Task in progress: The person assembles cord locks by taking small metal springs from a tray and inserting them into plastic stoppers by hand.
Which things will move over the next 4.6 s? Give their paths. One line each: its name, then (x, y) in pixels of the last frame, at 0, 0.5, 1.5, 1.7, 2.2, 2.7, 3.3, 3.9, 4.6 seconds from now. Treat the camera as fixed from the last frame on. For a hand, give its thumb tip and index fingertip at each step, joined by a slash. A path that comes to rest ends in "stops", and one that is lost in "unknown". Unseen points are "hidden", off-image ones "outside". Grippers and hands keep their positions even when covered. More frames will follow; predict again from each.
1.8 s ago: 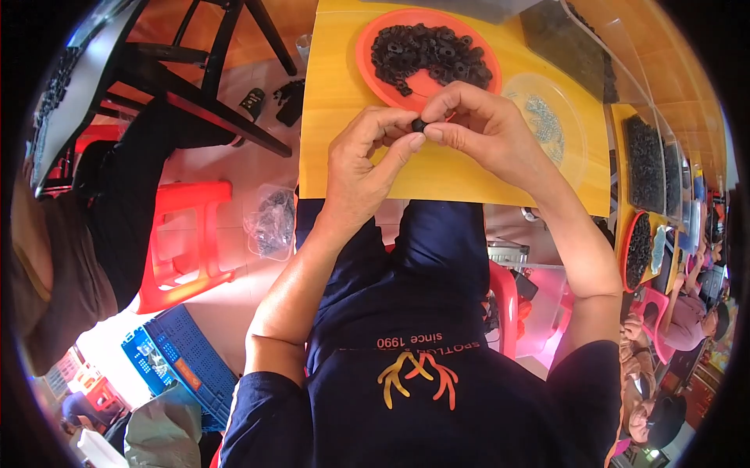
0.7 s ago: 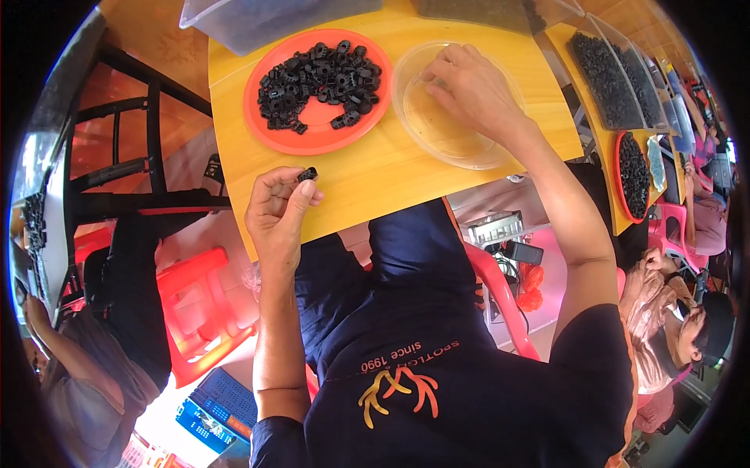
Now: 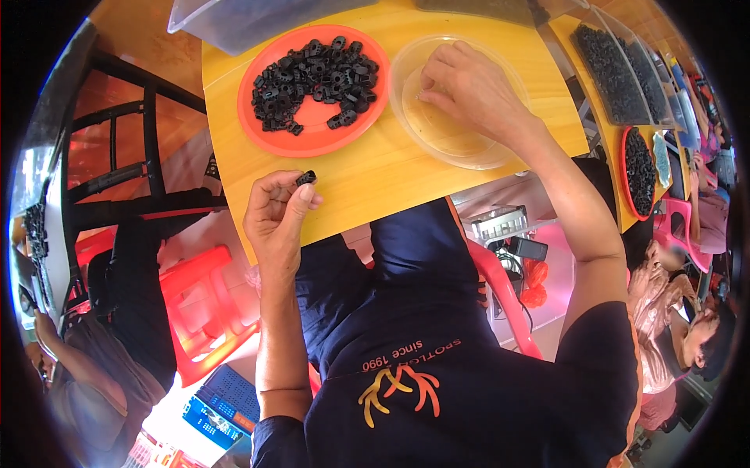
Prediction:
black cord lock body: (306, 178) (313, 181) (334, 187) (314, 181) (296, 175) (295, 176) (294, 174) (305, 171) (311, 172)
black cord lock plunger: hidden hidden hidden hidden hidden hidden (306, 140) (308, 150) (327, 145)
left hand: (307, 189)/(297, 175) (311, 192)/(303, 175) (338, 198)/(333, 176) (316, 195)/(311, 177) (295, 185)/(291, 173) (293, 186)/(291, 172) (293, 185)/(290, 171) (302, 183)/(298, 165) (309, 184)/(304, 166)
right hand: (431, 93)/(429, 79) (430, 102)/(436, 95) (339, 178)/(346, 169) (322, 142)/(327, 137) (312, 127)/(313, 118) (309, 138)/(305, 124) (310, 142)/(307, 132) (317, 143)/(303, 144) (334, 145)/(324, 136)

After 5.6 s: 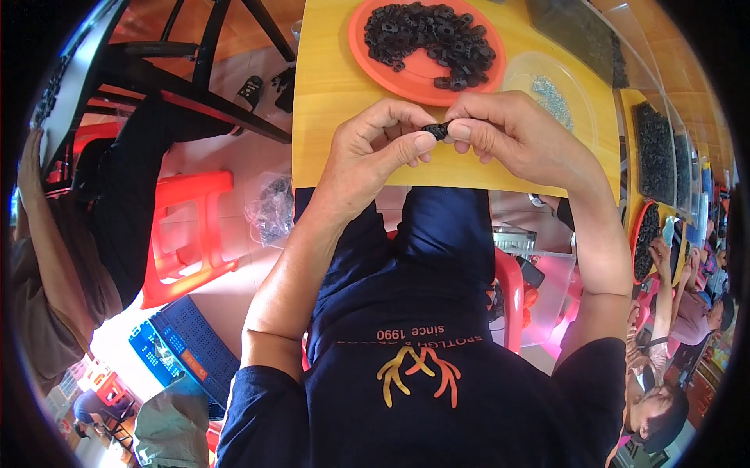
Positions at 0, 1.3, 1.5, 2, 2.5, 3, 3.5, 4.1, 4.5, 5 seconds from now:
black cord lock body: (435, 131) (433, 153) (447, 152) (466, 154) hidden hidden hidden hidden hidden hidden
black cord lock plunger: (446, 126) (441, 153) (455, 153) hidden hidden hidden hidden hidden hidden hidden
black cord lock body: hidden hidden hidden hidden hidden hidden hidden (432, 73) (423, 66) (419, 99)
left hand: (430, 139)/(430, 126) (428, 156)/(430, 146) (440, 160)/(447, 138) (462, 169)/(480, 133) (409, 126)/(407, 104) (404, 126)/(408, 105) (408, 131)/(412, 109) (408, 132)/(412, 111) (403, 126)/(408, 107) (410, 117)/(417, 90)
right hand: (453, 130)/(458, 136) (448, 150)/(451, 162) (466, 156)/(426, 161) (494, 154)/(442, 145) outside (477, 5)/(468, 6) (440, 84)/(441, 73) (437, 53)/(435, 50) (431, 71)/(427, 58) (439, 107)/(434, 98)

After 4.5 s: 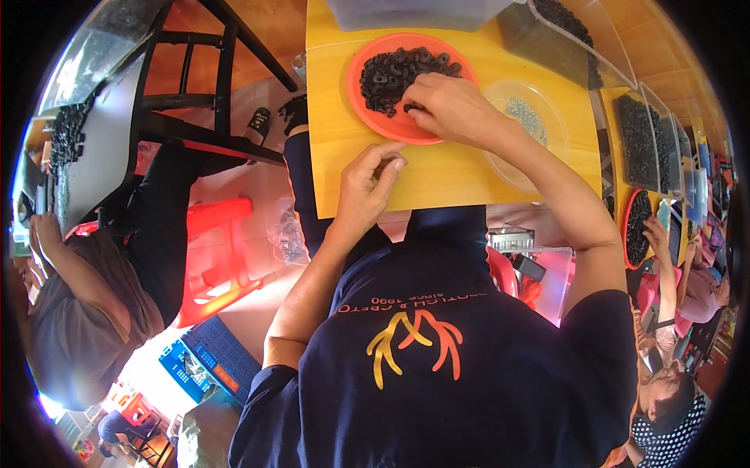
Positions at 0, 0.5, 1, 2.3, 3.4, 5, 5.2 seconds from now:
black cord lock body: (411, 108) (409, 144) (414, 158) (404, 159) (425, 165) (380, 151) (379, 152)
left hand: (399, 162)/(402, 146) (404, 159)/(407, 136) (412, 163)/(412, 150) (402, 166)/(401, 152) (418, 170)/(419, 159) (375, 159)/(376, 148) (375, 160)/(375, 148)
right hand: (418, 111)/(414, 100) (424, 151)/(420, 143) (509, 129)/(510, 124) (507, 151)/(509, 146) (441, 168)/(443, 165) (413, 117)/(402, 108) (415, 119)/(408, 113)

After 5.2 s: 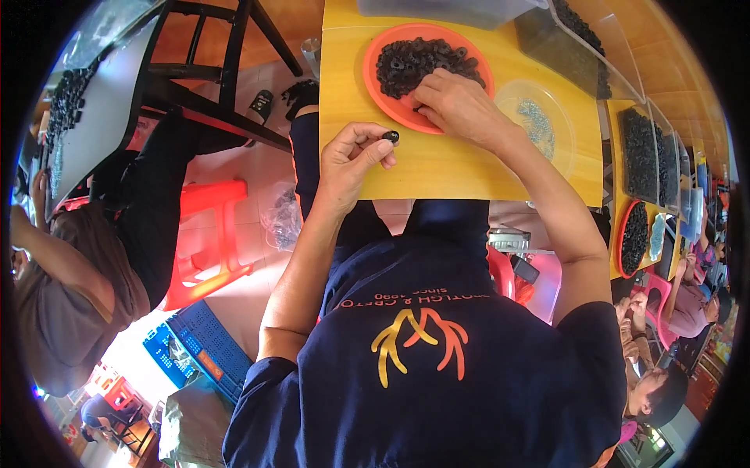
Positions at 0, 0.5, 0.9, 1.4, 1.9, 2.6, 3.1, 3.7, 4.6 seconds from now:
black cord lock body: (390, 137) (387, 131) (404, 132) (411, 137) (421, 146) (428, 141) (423, 139) (431, 148) hidden
black cord lock plunger: hidden (416, 103) (416, 128) (419, 135) (430, 146) (434, 141) (432, 139) (437, 147) hidden
left hand: (386, 144)/(387, 133) (382, 138)/(385, 128) (397, 139)/(401, 128) (409, 142)/(410, 131) (422, 149)/(421, 141) (429, 143)/(428, 137) (428, 144)/(436, 126) (428, 160)/(439, 127) (405, 137)/(401, 119)
right hand: (427, 108)/(421, 101) (424, 113)/(416, 102) (426, 125)/(412, 120) (429, 134)/(426, 124) (437, 150)/(450, 153) (440, 144)/(453, 152) (449, 132)/(414, 150) (448, 137)/(416, 143) outside

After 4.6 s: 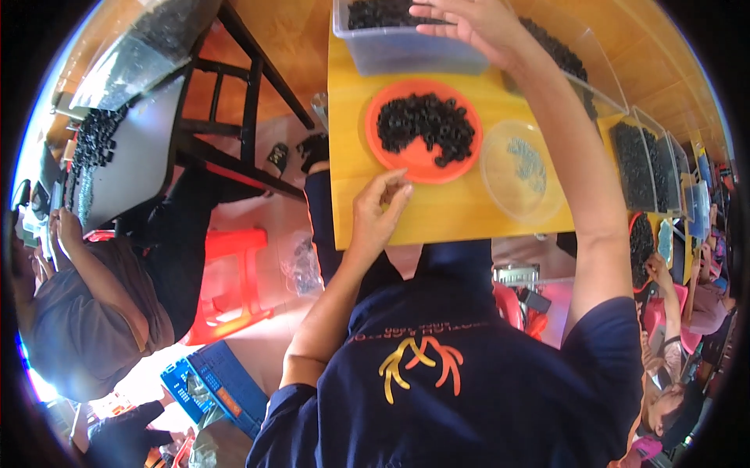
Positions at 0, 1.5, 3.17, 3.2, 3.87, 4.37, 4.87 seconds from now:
black cord lock body: hidden (437, 173) (411, 193) stops
right hand: outside (443, 176)/(427, 164) (521, 161)/(517, 149) (522, 161)/(518, 149) (566, 151)/(562, 150) (559, 158)/(556, 156) (517, 187)/(518, 180)

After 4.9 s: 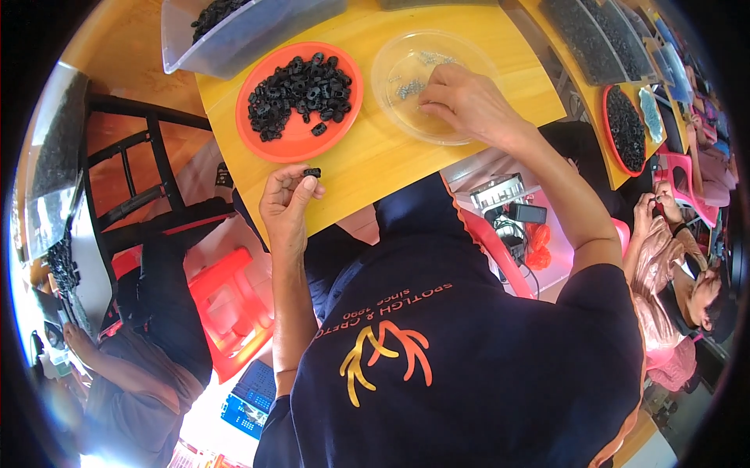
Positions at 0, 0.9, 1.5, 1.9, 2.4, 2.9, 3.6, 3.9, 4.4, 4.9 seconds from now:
black cord lock body: (313, 172) (312, 172) (312, 171) (302, 169) (351, 153) (344, 166) (296, 173) (297, 174) (291, 166) (309, 166)
black cord lock plunger: hidden hidden hidden hidden hidden hidden hidden hidden (299, 146) (312, 163)
small metal spring: hidden hidden hidden hidden (373, 143) (350, 163) hidden hidden hidden hidden
left hand: (309, 179)/(304, 168) (309, 180)/(302, 168) (309, 178)/(303, 167) (299, 177)/(296, 165) (342, 162)/(341, 147) (340, 175)/(334, 161) (297, 183)/(292, 172) (294, 183)/(290, 171) (285, 176)/(285, 162) (307, 171)/(305, 159)
right hand: (431, 108)/(430, 100) (438, 92)/(432, 83) (432, 109)/(429, 102) (433, 98)/(429, 92) (386, 141)/(379, 138) (354, 161)/(353, 153) (319, 111)/(312, 107) (320, 113)/(315, 109) (304, 146)/(303, 141) (315, 159)/(314, 154)

